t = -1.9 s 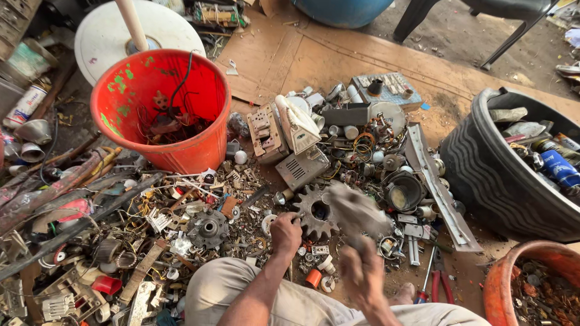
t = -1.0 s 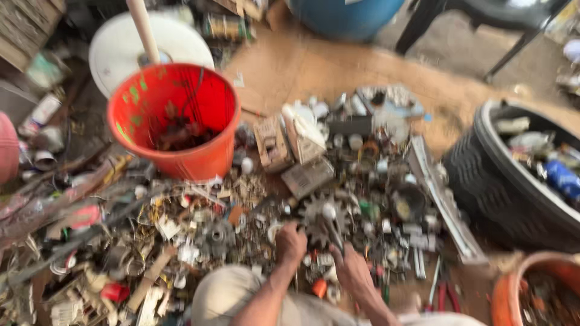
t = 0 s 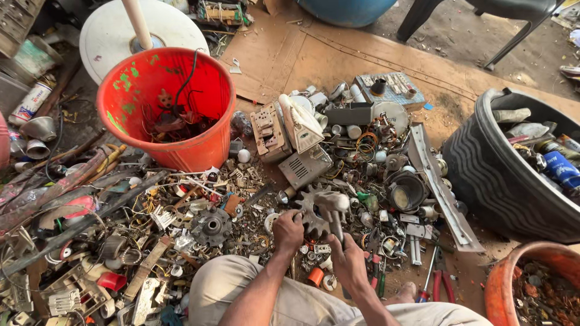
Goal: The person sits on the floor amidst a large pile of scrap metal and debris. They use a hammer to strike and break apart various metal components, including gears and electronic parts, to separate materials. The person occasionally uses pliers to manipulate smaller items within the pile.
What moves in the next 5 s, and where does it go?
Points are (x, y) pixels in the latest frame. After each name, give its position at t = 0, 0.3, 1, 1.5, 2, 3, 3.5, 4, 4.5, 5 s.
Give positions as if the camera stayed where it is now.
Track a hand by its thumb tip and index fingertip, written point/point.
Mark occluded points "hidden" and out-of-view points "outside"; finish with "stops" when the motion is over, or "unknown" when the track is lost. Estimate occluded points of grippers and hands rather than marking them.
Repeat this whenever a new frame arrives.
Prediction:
steel hammer: (336, 224) (328, 223) (334, 227) (346, 230) (336, 222) (337, 245) stops
small dark metal piece: (298, 216) (297, 214) (299, 215) (300, 217) (300, 218) (298, 217) (288, 210) (331, 250) hidden hidden
left hand: (299, 215)/(298, 212) (299, 215)/(298, 212) (299, 214)/(298, 212) (299, 218)/(298, 214) (299, 219)/(300, 214) (294, 216)/(295, 213) (288, 211)/(288, 207) (327, 251)/(328, 246) (295, 220)/(294, 214) (291, 208)/(292, 206)
right hand: (331, 236)/(334, 246) (326, 235)/(333, 244) (328, 235)/(334, 241) (334, 235)/(335, 237) (333, 235)/(336, 247) (322, 228)/(325, 220) (302, 213)/(304, 210) (340, 238)/(331, 233) (563, 303)/(550, 296) (507, 306)/(512, 300)

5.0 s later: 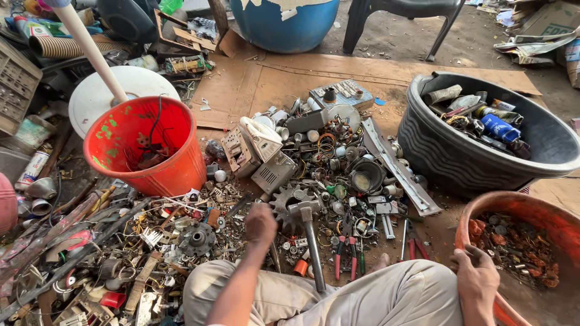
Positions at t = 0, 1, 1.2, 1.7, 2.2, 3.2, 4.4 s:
round cream plastic socket: (252, 227) (252, 227) (252, 227) (162, 233) (28, 240) (47, 255) (47, 255)
short beige pipe fitting: (263, 199) (263, 199) (263, 199) (263, 199) (263, 199) (261, 199) (78, 221)
left hand: (264, 208)/(266, 207) (294, 199)/(289, 190) (245, 192)/(241, 184) (248, 226)/(252, 218) (249, 210)/(253, 198) (264, 202)/(261, 199) (328, 259)/(318, 241)
right hand: (462, 251)/(468, 246) (445, 250)/(452, 247) (445, 247)/(451, 247) (452, 255)/(458, 255) (445, 249)/(455, 239) (443, 250)/(449, 253) (454, 253)/(454, 252)

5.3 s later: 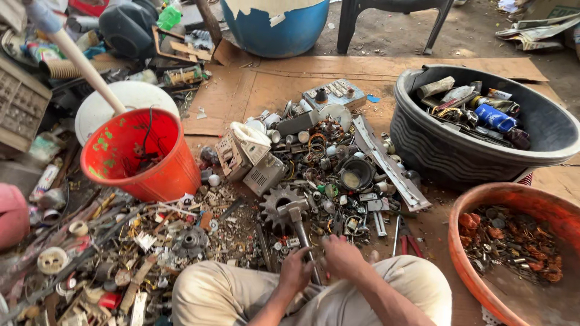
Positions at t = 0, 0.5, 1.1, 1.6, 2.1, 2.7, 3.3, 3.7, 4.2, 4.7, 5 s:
metal tap valve: hidden hidden hidden hidden (301, 150) (317, 232) (275, 264) (273, 262) (267, 220) (267, 219) (270, 226)
left hand: (312, 262)/(309, 248) (317, 252)/(308, 250) (301, 171)/(296, 166) (291, 142)/(290, 149) (288, 149)/(293, 158) (298, 274)/(304, 257) (278, 280)/(281, 288) (277, 277)/(279, 286) (256, 227)/(255, 231) (264, 228)/(263, 230) (275, 243)/(273, 244)
right hand: (321, 260)/(325, 249) (323, 270)/(323, 254) (328, 273)/(326, 260) (324, 268)/(319, 262) (320, 244)/(318, 232) (327, 247)/(322, 228) (286, 279)/(285, 251) (288, 275)/(286, 253) (299, 263)/(301, 245) (300, 258)/(310, 243) (300, 247)/(303, 251)

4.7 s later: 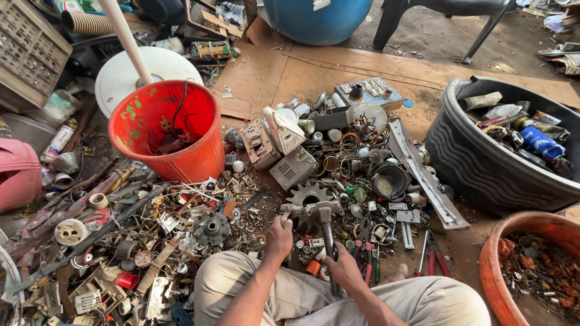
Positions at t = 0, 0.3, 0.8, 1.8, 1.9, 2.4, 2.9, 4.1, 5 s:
steel hammer: (328, 235) (329, 236) (329, 224) (319, 232) (320, 231) (315, 225) (316, 222) (335, 213) (318, 222)
left hand: (288, 221)/(286, 223) (296, 236)/(294, 237) (294, 229)/(291, 226) (281, 217)/(283, 214) (281, 217)/(283, 215) (279, 219)/(284, 218) (280, 215)/(285, 224) (282, 218)/(281, 217) (282, 220)/(281, 218)
right hand: (324, 256)/(335, 242) (327, 245)/(329, 249) (325, 245)/(331, 243) (317, 247)/(324, 255) (317, 247)/(323, 254) (313, 240)/(321, 245) (313, 239)/(322, 247) (324, 233)/(325, 236) (332, 224)/(331, 232)

